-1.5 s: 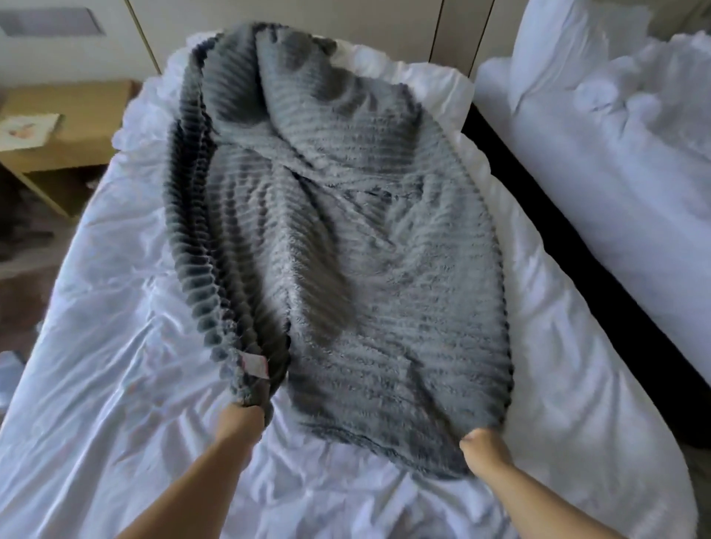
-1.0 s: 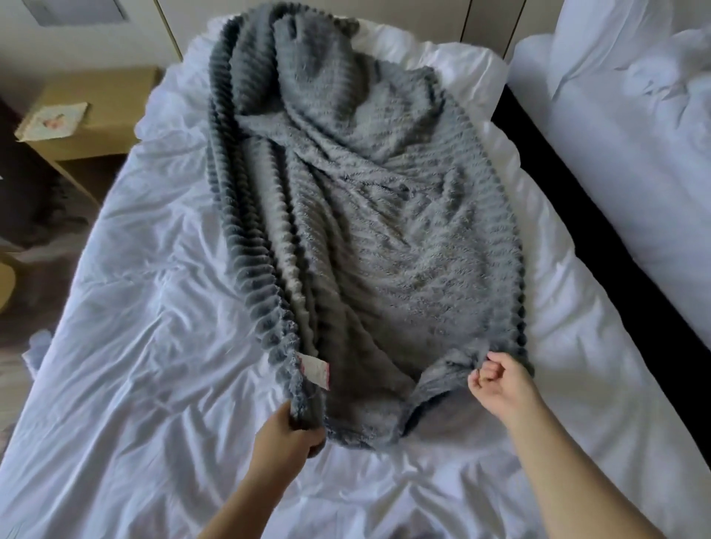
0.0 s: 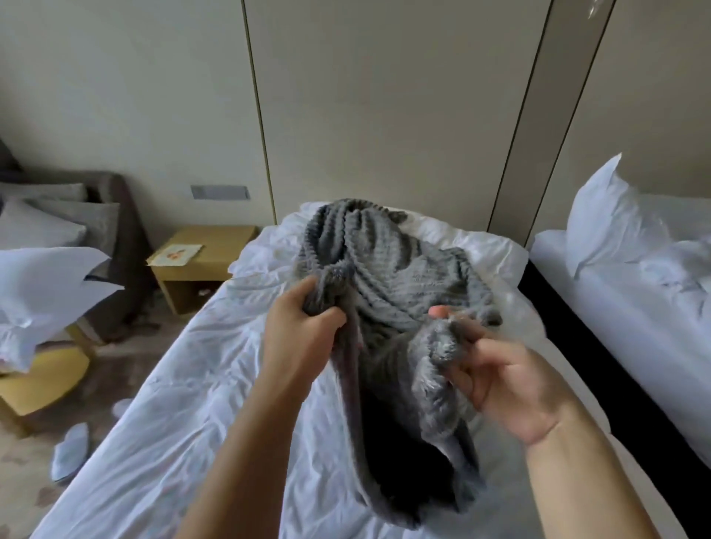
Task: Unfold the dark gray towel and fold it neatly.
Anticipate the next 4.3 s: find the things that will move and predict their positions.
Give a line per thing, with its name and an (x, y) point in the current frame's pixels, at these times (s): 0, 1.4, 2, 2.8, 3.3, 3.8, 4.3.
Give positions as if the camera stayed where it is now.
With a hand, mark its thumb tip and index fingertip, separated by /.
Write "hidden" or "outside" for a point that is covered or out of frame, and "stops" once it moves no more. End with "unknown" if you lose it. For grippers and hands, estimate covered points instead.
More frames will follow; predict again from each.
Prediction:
dark gray ribbed towel: (394, 333) (383, 351) (377, 347) (375, 356) (359, 358) (340, 386) (351, 372)
left hand: (341, 321)/(346, 304) (366, 309)/(385, 317) (379, 347)/(409, 366) (354, 326)/(367, 343) (230, 352)/(258, 357) outside outside
right hand: (453, 350)/(434, 312) (404, 359)/(410, 353) (396, 319)/(386, 322) (421, 333)/(418, 334) (380, 460)/(383, 454) (482, 537)/(482, 532) (470, 434)/(463, 415)

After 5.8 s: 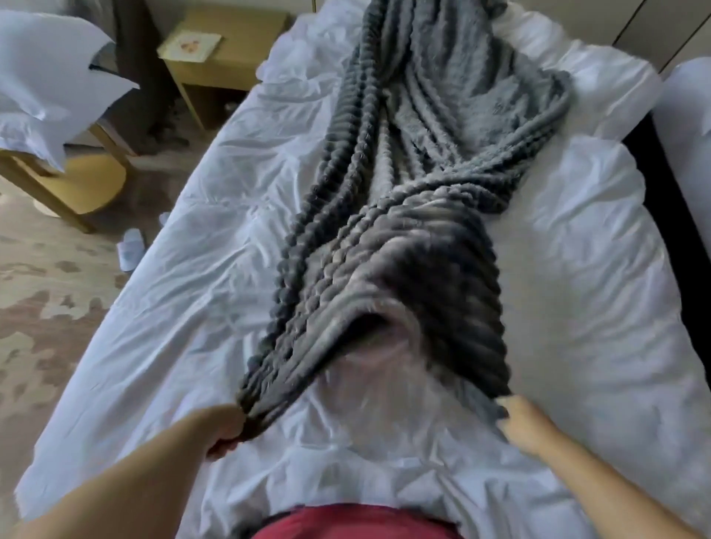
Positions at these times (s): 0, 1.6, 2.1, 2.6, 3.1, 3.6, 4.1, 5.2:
dark gray ribbed towel: (411, 211) hidden (494, 72) (400, 302) (392, 404) outside (402, 506) (355, 356)

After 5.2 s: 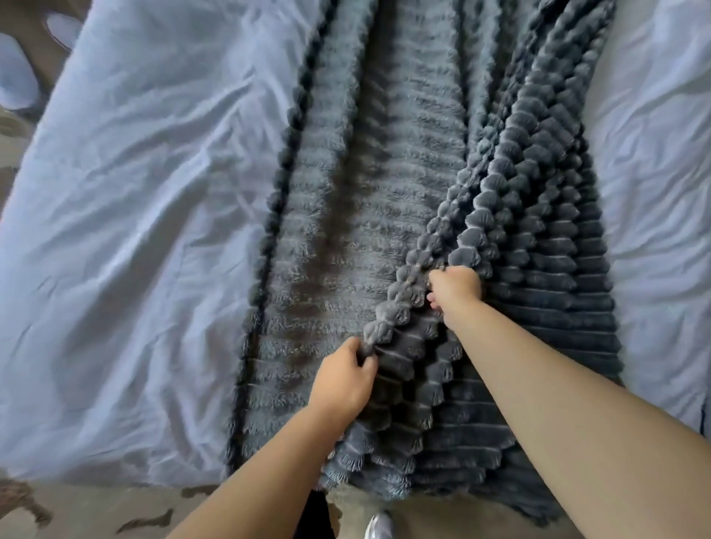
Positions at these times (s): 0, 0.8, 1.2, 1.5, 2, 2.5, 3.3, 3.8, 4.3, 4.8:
dark gray ribbed towel: (428, 256) (435, 212) (444, 221) (447, 222) (584, 154) outside (486, 259) (485, 211) (471, 194) (437, 184)
left hand: (370, 353)/(363, 362) (247, 346)/(234, 341) (315, 214)/(290, 214) (324, 155)/(315, 170) (353, 6)/(341, 51) outside (320, 362)/(306, 359) (387, 260)/(393, 252) (408, 227)/(405, 241) (329, 168)/(320, 177)
right hand: (435, 279)/(435, 280) (314, 215)/(311, 204) (547, 254)/(540, 266) (568, 244)/(582, 255) outside outside (594, 393)/(581, 385) (478, 190)/(463, 193) (466, 151)/(458, 162) (434, 95)/(420, 93)

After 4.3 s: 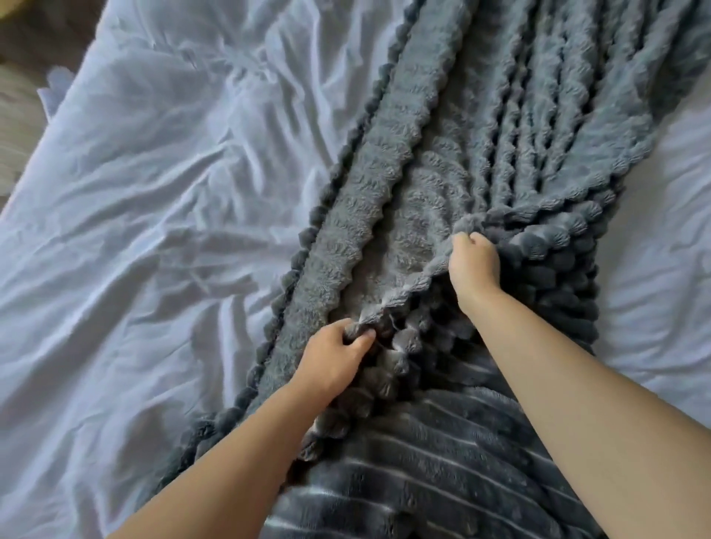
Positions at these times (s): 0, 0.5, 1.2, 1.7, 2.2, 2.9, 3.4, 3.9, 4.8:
dark gray ribbed towel: (455, 295) (417, 277) (498, 279) (626, 293) (498, 360) (494, 228) (437, 162) (454, 205) outside
left hand: (373, 329)/(368, 343) (296, 247)/(288, 253) (368, 247)/(352, 256) (340, 266)/(329, 271) (286, 377)/(280, 352) (363, 210)/(362, 237) (288, 148)/(281, 153) (307, 140)/(307, 180) unknown
right hand: (459, 238)/(449, 249) (421, 175)/(408, 169) (643, 313)/(624, 330) unknown

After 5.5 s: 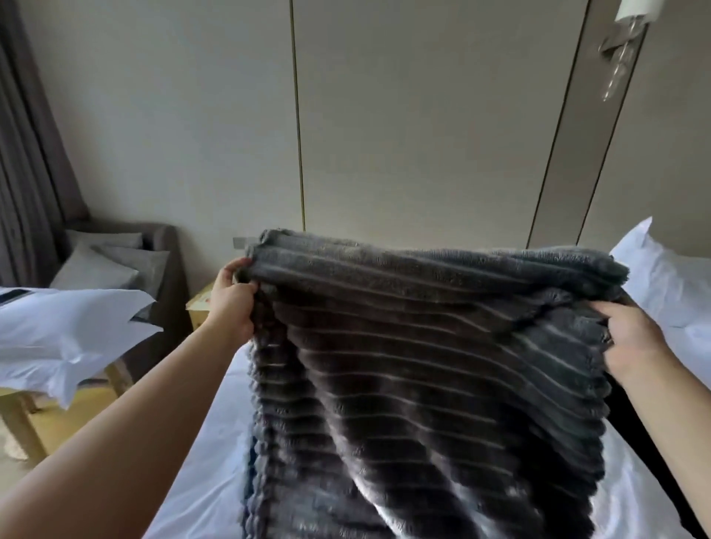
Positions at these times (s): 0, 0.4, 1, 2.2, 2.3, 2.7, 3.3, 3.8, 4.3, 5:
dark gray ribbed towel: (433, 383) outside outside outside outside outside outside (410, 526) (429, 489) (425, 465)
right hand: (579, 304)/(574, 284) outside outside (410, 529)/(406, 507) (424, 519)/(418, 495) (477, 485)/(455, 447) (463, 448)/(446, 447) (418, 415)/(402, 395) (460, 384)/(470, 379) (443, 352)/(452, 348)

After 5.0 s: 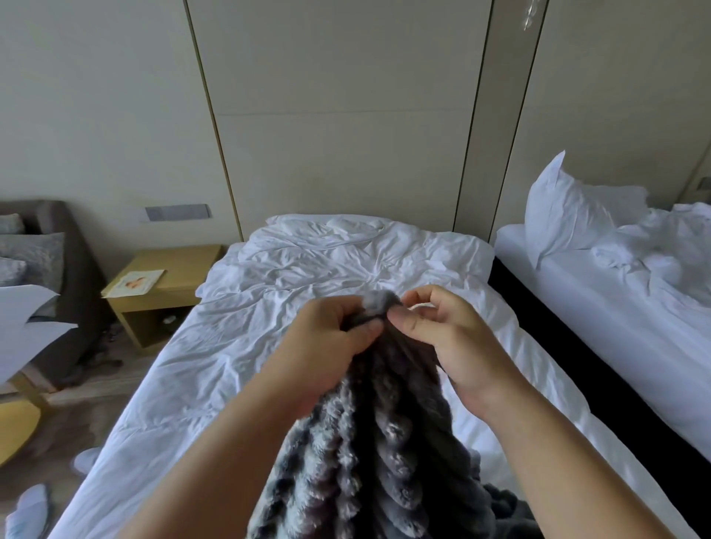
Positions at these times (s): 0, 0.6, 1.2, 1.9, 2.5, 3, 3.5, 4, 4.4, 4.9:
dark gray ribbed towel: (378, 439) (289, 279) (325, 236) (266, 231) (341, 233) (352, 359) outside (341, 308) (352, 324) (369, 407)
left hand: (381, 324)/(388, 335) (175, 110)/(203, 76) (304, 94)/(296, 89) (129, 15)/outside (38, 2)/(41, 38) (218, 211)/(197, 225) outside (272, 199)/(289, 217) (276, 290)/(277, 304) (271, 526)/(244, 527)
right hand: (386, 314)/(395, 306) (373, 279)/(376, 280) (328, 107)/(344, 104) (459, 226)/(463, 230) (549, 120)/(554, 126) (491, 257)/(490, 265) outside (391, 207)/(388, 217) (397, 287)/(394, 293) (463, 514)/(466, 517)

